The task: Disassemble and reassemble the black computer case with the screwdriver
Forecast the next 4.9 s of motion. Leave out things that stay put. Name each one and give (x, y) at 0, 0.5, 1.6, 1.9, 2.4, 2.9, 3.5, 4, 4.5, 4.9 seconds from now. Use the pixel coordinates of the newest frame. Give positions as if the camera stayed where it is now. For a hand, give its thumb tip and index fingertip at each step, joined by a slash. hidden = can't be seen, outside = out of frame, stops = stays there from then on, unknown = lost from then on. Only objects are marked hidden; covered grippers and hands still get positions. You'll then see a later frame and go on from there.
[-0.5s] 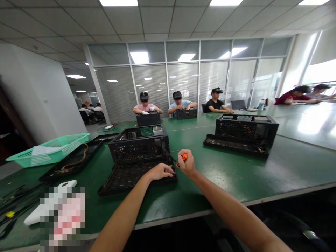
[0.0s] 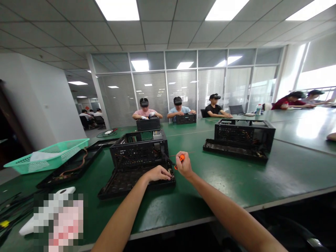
right hand: (178, 158)/(178, 157) (177, 154)/(175, 150) (177, 153)/(177, 151) (177, 155)/(180, 152) (177, 155)/(179, 153) (177, 155)/(178, 152) (176, 155)/(177, 153) stops

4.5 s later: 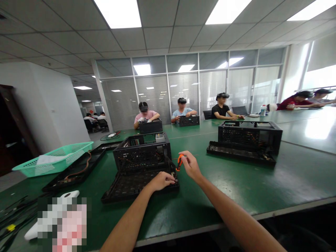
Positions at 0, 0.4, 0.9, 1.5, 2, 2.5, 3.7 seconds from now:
orange and black screwdriver: (179, 164) (179, 165) (179, 164) (179, 165) (178, 165) (178, 165) (173, 196)
left hand: (175, 183)/(177, 183) (175, 184)/(177, 183) (175, 183)/(177, 183) (175, 183)/(177, 183) (175, 183)/(176, 184) (176, 183)/(176, 184) (146, 189)/(147, 194)
right hand: (183, 157)/(179, 156) (183, 158)/(179, 157) (182, 158)/(178, 155) (181, 159)/(180, 159) (179, 160)/(178, 156) (179, 161)/(177, 158) (164, 181)/(164, 183)

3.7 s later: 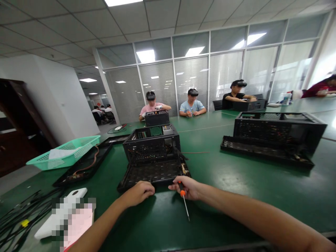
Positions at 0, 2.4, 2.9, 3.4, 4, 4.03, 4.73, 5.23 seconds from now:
orange and black screwdriver: (184, 200) (189, 132) (138, 139) (188, 153) (186, 153) (186, 154) (183, 155) (194, 168)
black computer case with loose front panel: (153, 153) (158, 122) stops
black computer case with loose front panel: (274, 139) (215, 158) (151, 166) (150, 160) stops
left hand: (154, 192)/(155, 196) (239, 217)/(237, 215) (178, 198)/(182, 193) (172, 180)/(174, 179) (183, 186)/(182, 185) stops
right hand: (173, 182)/(173, 184) (192, 138)/(196, 139) (143, 147)/(145, 142) (195, 159)/(195, 157) (197, 158)/(195, 159) (197, 158)/(194, 159) (193, 161)/(191, 160) (205, 153)/(201, 158)

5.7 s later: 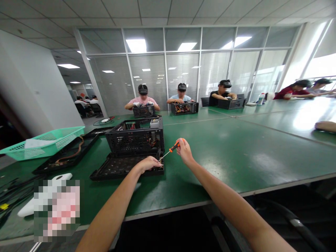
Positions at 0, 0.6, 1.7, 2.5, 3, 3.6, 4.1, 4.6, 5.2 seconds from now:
orange and black screwdriver: (171, 150) (171, 149) (171, 150) (170, 154) (169, 154) (170, 154) (168, 152) (156, 151) (160, 151)
right hand: (180, 139)/(177, 143) (180, 139)/(178, 143) (180, 139)/(178, 143) (172, 147)/(172, 149) (172, 148)/(172, 149) (172, 147)/(172, 149) (171, 145)/(169, 147) (155, 144)/(152, 140) (158, 145)/(157, 140)

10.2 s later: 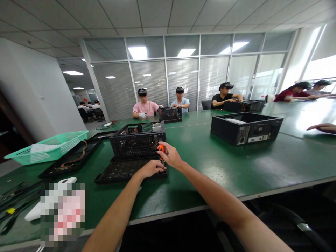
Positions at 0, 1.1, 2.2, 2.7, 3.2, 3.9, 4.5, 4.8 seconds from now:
orange and black screwdriver: (162, 153) (174, 177) (157, 133) (179, 136) hidden hidden (166, 141) (168, 137)
black computer case with loose front panel: (138, 147) (139, 145) (148, 121) (149, 117) stops
black computer case with silver power supply: (246, 129) (246, 129) (246, 129) (246, 129) (223, 135) (188, 143) (145, 155) (143, 150)
left hand: (164, 171)/(166, 171) (140, 171)/(143, 172) (145, 136)/(147, 137) (170, 141)/(169, 143) (185, 159)/(186, 161) (185, 174)/(189, 176) (140, 162)/(144, 159) (142, 155)/(143, 153)
right hand: (158, 153)/(158, 143) (160, 165)/(162, 167) (158, 129)/(158, 129) (181, 130)/(180, 131) unknown

